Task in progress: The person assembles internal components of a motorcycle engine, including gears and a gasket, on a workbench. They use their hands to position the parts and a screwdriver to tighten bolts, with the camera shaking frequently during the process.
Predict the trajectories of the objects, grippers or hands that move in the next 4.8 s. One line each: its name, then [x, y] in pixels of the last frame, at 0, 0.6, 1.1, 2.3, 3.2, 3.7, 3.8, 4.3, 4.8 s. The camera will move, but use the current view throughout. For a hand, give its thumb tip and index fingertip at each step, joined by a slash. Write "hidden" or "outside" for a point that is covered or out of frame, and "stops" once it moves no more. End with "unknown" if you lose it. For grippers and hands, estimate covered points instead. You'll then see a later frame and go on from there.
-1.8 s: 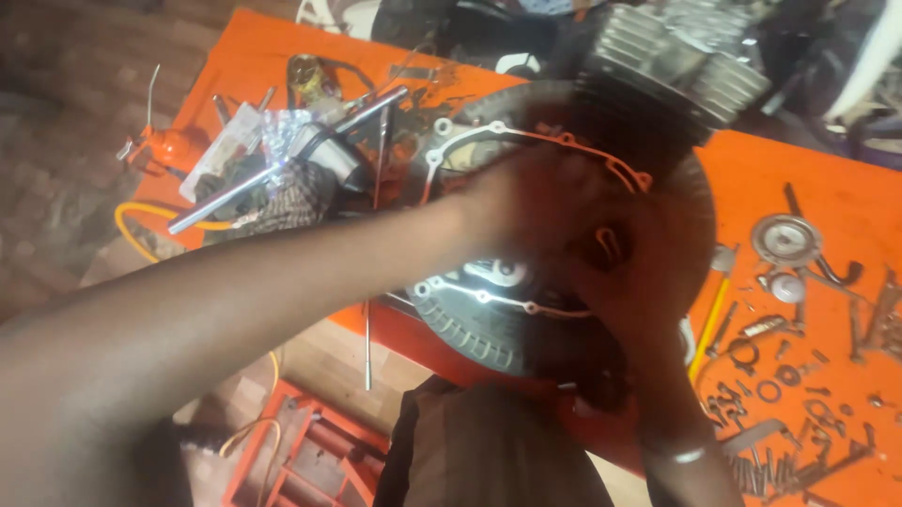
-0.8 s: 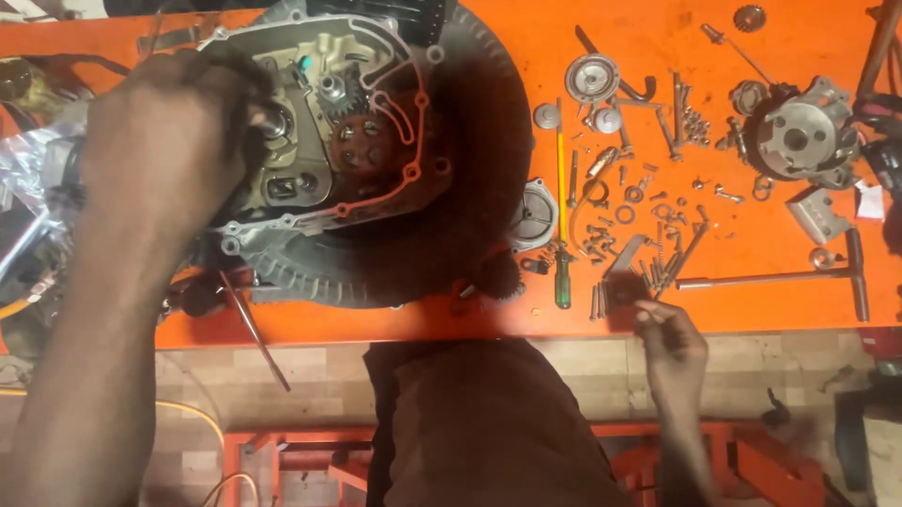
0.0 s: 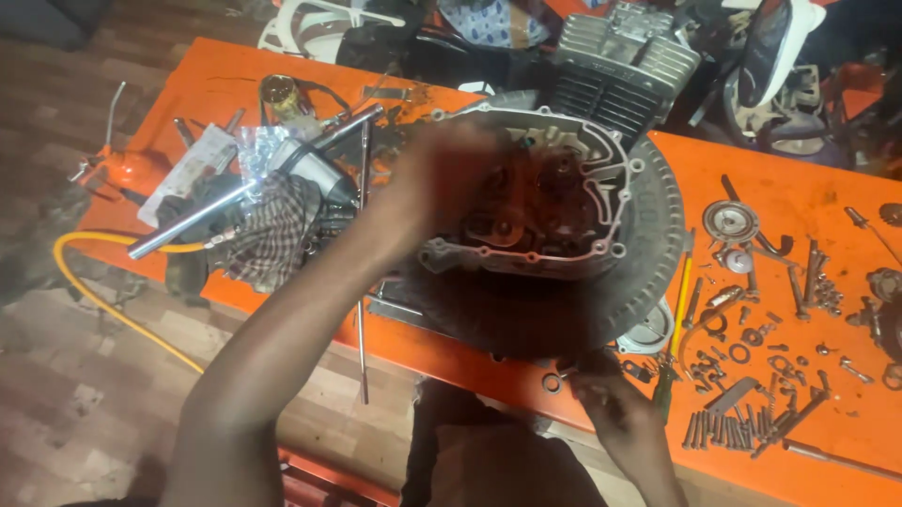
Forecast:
flat steel washer: [551, 382] [551, 382] [567, 375] hidden [506, 166] [479, 161] [475, 172] stops
left hand: [489, 163]/[493, 158] [505, 199]/[506, 183] [419, 355]/[425, 348] [481, 375]/[495, 369] [412, 333]/[441, 343] [400, 333]/[425, 343] [401, 332]/[426, 341] [441, 272]/[425, 213] [471, 203]/[486, 124]
right hand: [588, 392]/[584, 377] [583, 375]/[591, 369] [562, 378]/[568, 365] [533, 399]/[533, 388] [540, 193]/[545, 168] [535, 192]/[515, 111] [536, 193]/[510, 117] [665, 253]/[668, 232] [675, 461]/[682, 440]

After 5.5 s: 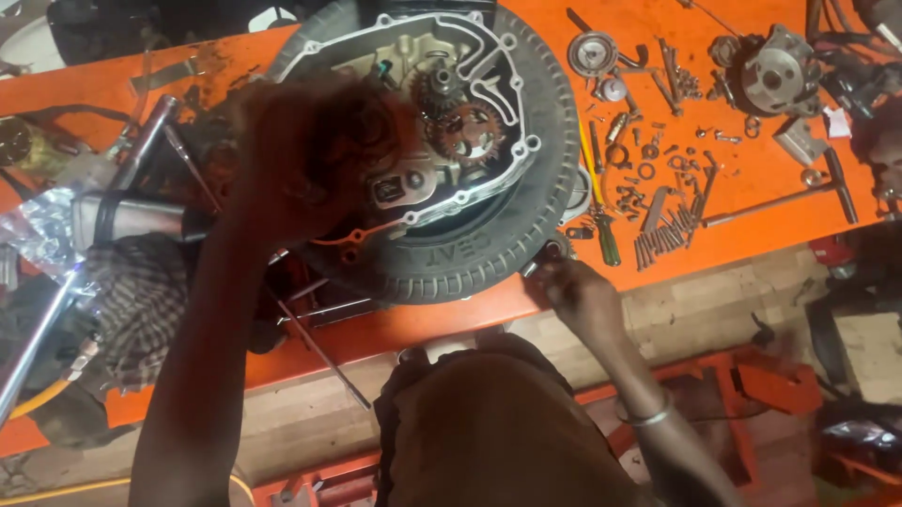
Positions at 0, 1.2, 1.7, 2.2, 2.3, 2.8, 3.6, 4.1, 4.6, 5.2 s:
cylindrical steel sleeve: [544, 263] [557, 296] [503, 330] [451, 316] [442, 319] [428, 332] [396, 124] [384, 137] [381, 146] [379, 147]
left hand: [368, 164]/[365, 108] [365, 177]/[351, 102] [503, 359]/[490, 321] [438, 309]/[459, 317] [429, 324]/[445, 318] [424, 360]/[405, 326] [421, 343]/[438, 325] [405, 339]/[423, 331] [359, 242]/[292, 194] [351, 205]/[327, 160]
right hand: [552, 278]/[553, 270] [580, 282]/[553, 288] [533, 313]/[510, 319] [472, 346]/[447, 343] [463, 345]/[478, 342] [488, 332]/[472, 319] [419, 110]/[421, 99] [414, 136]/[389, 120] [401, 150]/[363, 124] [409, 151]/[324, 91]

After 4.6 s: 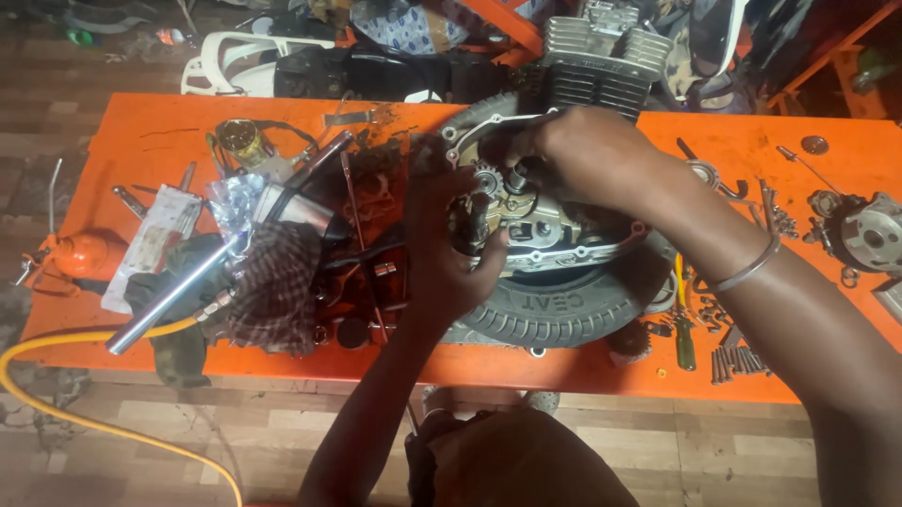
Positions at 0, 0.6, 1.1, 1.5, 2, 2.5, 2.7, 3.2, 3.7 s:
left hand: [499, 234]/[470, 183] [483, 215]/[486, 173] [478, 216]/[481, 168] [482, 217]/[489, 179] [485, 215]/[483, 178] [483, 218]/[485, 180] [481, 218]/[489, 186] [481, 218]/[490, 182] [496, 212]/[503, 175]
right hand: [534, 184]/[511, 158] [539, 186]/[493, 128] [535, 206]/[507, 112] [534, 198]/[518, 149] [523, 179]/[517, 150] [519, 171]/[516, 149] [519, 172]/[516, 150] [520, 173]/[518, 149] [509, 166]/[504, 142]

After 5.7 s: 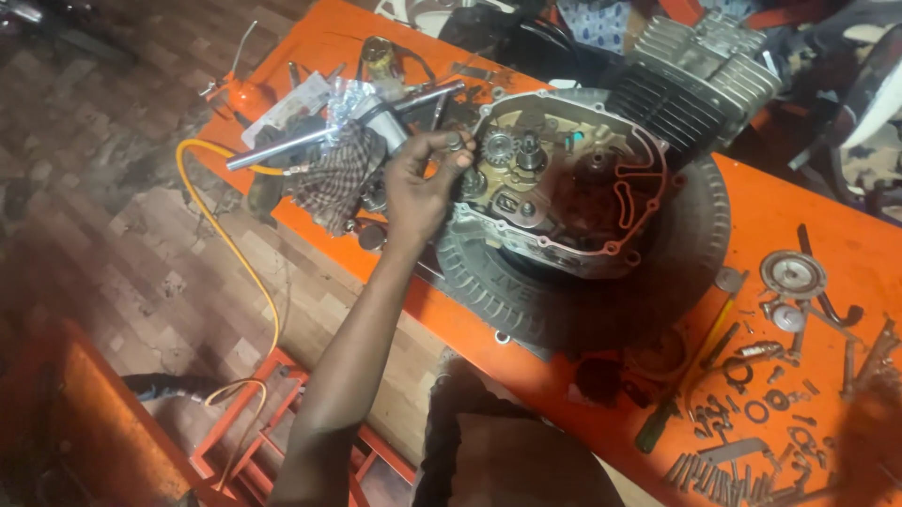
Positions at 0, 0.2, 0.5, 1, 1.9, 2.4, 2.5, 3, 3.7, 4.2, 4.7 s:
large steel gear: [599, 377] [599, 377] [599, 377] [591, 361] [565, 353] [482, 369] [494, 337] [525, 150] [503, 157] [500, 184] [500, 184]
left hand: [468, 154]/[460, 139] [457, 158]/[460, 147] [447, 136]/[445, 131] [441, 132]/[436, 132] [490, 255]/[490, 217] [429, 237]/[480, 211] [438, 223]/[473, 211] [457, 256]/[470, 264] [449, 266]/[462, 270] [490, 228]/[484, 162] [496, 228]/[489, 160]

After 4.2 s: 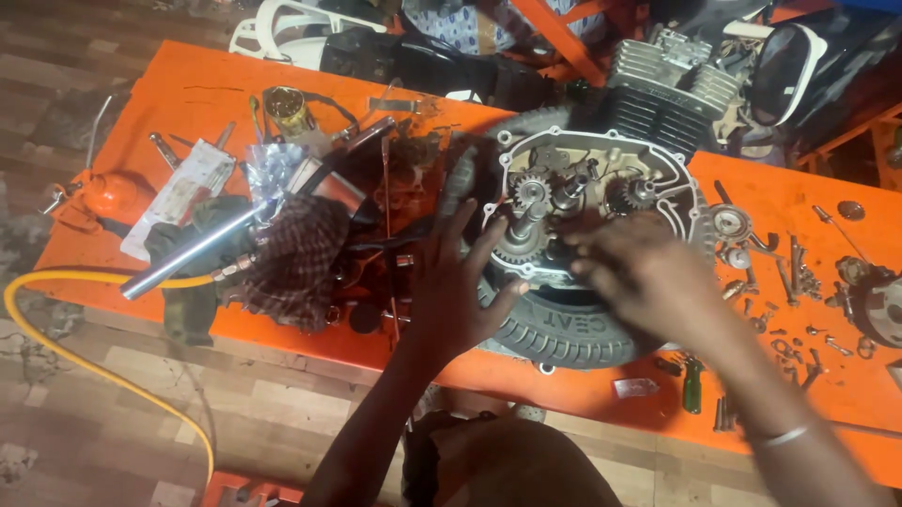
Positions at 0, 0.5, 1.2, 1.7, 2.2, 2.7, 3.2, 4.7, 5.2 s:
left hand: [521, 285]/[499, 222] [525, 282]/[503, 218] [539, 284]/[504, 225] [527, 274]/[497, 207] [513, 274]/[478, 214] [509, 277]/[477, 218] [505, 281]/[473, 226] [516, 277]/[481, 215] [513, 280]/[480, 213]
right hand: [584, 271]/[576, 241] [540, 278]/[552, 231] [561, 298]/[574, 259] [529, 298]/[545, 253] [526, 291]/[543, 230] [537, 271]/[564, 216] [527, 288]/[559, 248] [529, 278]/[567, 253] [543, 270]/[579, 266]

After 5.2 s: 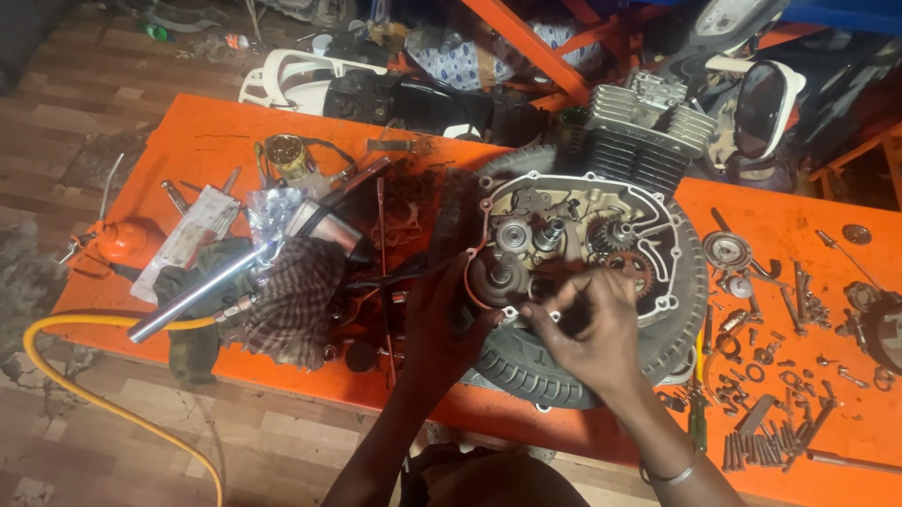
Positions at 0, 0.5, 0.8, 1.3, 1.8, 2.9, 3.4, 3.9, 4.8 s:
left hand: [502, 317]/[467, 252] [498, 315]/[465, 251] [501, 314]/[467, 253] [501, 312]/[467, 252] [451, 332]/[428, 307] [492, 423]/[495, 410] unknown
right hand: [531, 308]/[565, 303] [533, 320]/[563, 310] [518, 320]/[556, 298] [528, 327]/[559, 310] [535, 361]/[545, 357] [584, 423]/[591, 409] [432, 452]/[452, 383] [550, 409]/[612, 299] [681, 368]/[639, 340]

